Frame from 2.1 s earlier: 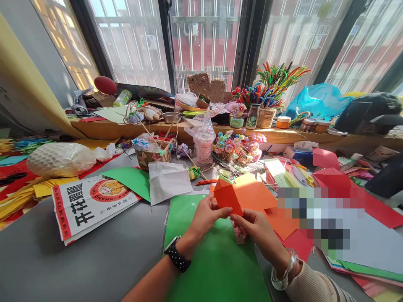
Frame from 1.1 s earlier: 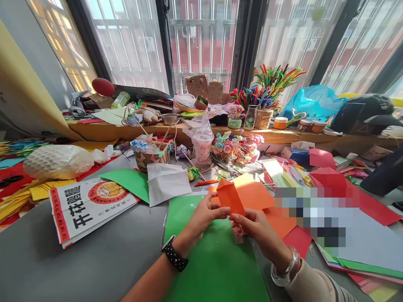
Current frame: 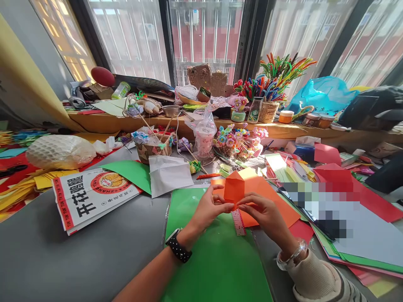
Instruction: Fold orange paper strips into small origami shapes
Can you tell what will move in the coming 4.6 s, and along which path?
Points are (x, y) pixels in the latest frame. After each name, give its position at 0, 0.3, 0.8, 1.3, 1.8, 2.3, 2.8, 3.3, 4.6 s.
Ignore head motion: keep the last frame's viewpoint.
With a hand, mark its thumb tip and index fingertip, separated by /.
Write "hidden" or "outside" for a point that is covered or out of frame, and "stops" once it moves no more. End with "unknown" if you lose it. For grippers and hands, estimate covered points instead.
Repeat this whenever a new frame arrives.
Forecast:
small folded orange paper: (234, 190) (236, 188) (230, 188) (230, 189) (231, 190) (234, 189) (232, 191) (228, 193) (229, 197)
left hand: (236, 205)/(225, 188) (236, 204)/(227, 189) (238, 206)/(229, 191) (240, 207)/(230, 191) (240, 211)/(230, 191) (241, 212)/(230, 190) (242, 213)/(233, 193) (243, 213)/(235, 196) (243, 215)/(237, 194)
right hand: (241, 206)/(238, 208) (240, 202)/(238, 205) (239, 202)/(240, 191) (238, 200)/(237, 209) (240, 201)/(239, 212) (242, 199)/(242, 210) (243, 198)/(243, 213) (239, 202)/(240, 213) (253, 191)/(250, 200)

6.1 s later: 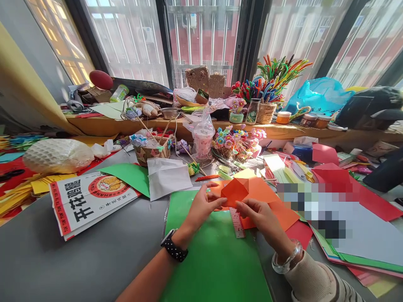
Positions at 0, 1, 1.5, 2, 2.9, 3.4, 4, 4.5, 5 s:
small folded orange paper: (234, 193) (232, 206) (232, 205) (235, 208) (235, 209) (236, 212) (235, 209) (237, 209) (238, 216)
left hand: (228, 199)/(219, 187) (228, 192)/(234, 201) (231, 198)/(234, 199) (232, 203)/(236, 201) (232, 202)/(235, 203) (233, 205)/(236, 207) (230, 199)/(230, 204) (231, 202)/(231, 203) (235, 208)/(234, 212)
right hand: (238, 203)/(238, 212) (244, 201)/(238, 198) (242, 205)/(236, 198) (242, 201)/(237, 202) (241, 201)/(236, 203) (240, 205)/(238, 209) (243, 202)/(240, 206) (243, 203)/(239, 207) (240, 208)/(236, 211)

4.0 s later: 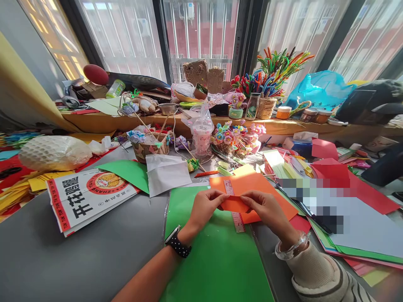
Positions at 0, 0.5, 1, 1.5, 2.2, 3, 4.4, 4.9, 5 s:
left hand: (229, 194)/(230, 199) (230, 197)/(231, 198) (234, 203)/(233, 207) (230, 196)/(226, 200) (228, 193)/(227, 199) (234, 200)/(231, 208) (230, 198)/(230, 194) (235, 199)/(237, 201) (233, 195)/(236, 202)

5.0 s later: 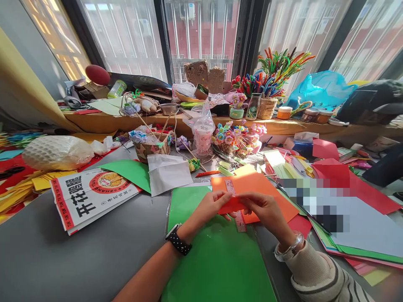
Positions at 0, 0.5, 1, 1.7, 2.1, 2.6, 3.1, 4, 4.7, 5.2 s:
left hand: (234, 194)/(237, 201) (236, 198)/(235, 201) (234, 199)/(234, 200) (233, 195)/(237, 200) (234, 198)/(236, 199) (231, 198)/(233, 192) (229, 196)/(232, 193) (231, 196)/(231, 195) (233, 199)/(228, 194) (232, 198)/(227, 192)

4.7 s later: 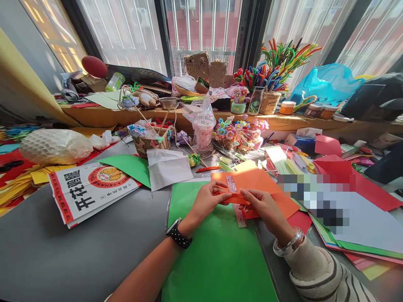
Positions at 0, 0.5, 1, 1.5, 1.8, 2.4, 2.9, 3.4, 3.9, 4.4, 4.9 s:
small folded orange paper: (235, 198) (236, 196) (236, 196) (235, 194) (237, 202) (235, 205) (235, 205) (234, 208) (234, 207) (234, 215) (234, 205)
left hand: (234, 194)/(228, 189) (232, 193)/(227, 187) (233, 194)/(228, 188) (234, 197)/(235, 196) (239, 203)/(237, 206) (237, 198)/(240, 204) (237, 196)/(239, 204) (240, 199)/(234, 209) (240, 200)/(233, 206) (242, 205)/(228, 209) (241, 203)/(231, 204)
right hand: (241, 192)/(236, 198) (244, 189)/(239, 196) (243, 190)/(239, 194) (247, 188)/(242, 184) (241, 193)/(243, 204) (241, 192)/(244, 208) (241, 191)/(240, 206) (239, 194)/(237, 200) (240, 193)/(241, 203) (237, 196)/(238, 205) (243, 191)/(241, 196)

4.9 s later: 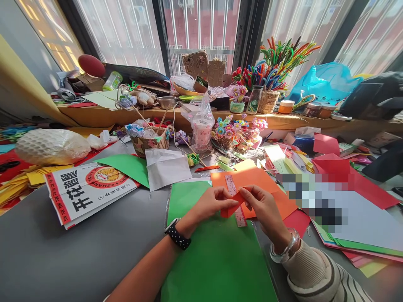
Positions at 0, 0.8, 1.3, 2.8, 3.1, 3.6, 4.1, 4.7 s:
small folded orange paper: (232, 205) (233, 198) (233, 196) (234, 199) (235, 194) (235, 192) (232, 195) (230, 196)
left hand: (239, 202)/(230, 204) (231, 197)/(229, 191) (230, 192)/(221, 186) (233, 195)/(232, 198) (230, 189)/(228, 193) (229, 189)/(228, 190) (233, 192)/(233, 197) (232, 196)/(232, 196)

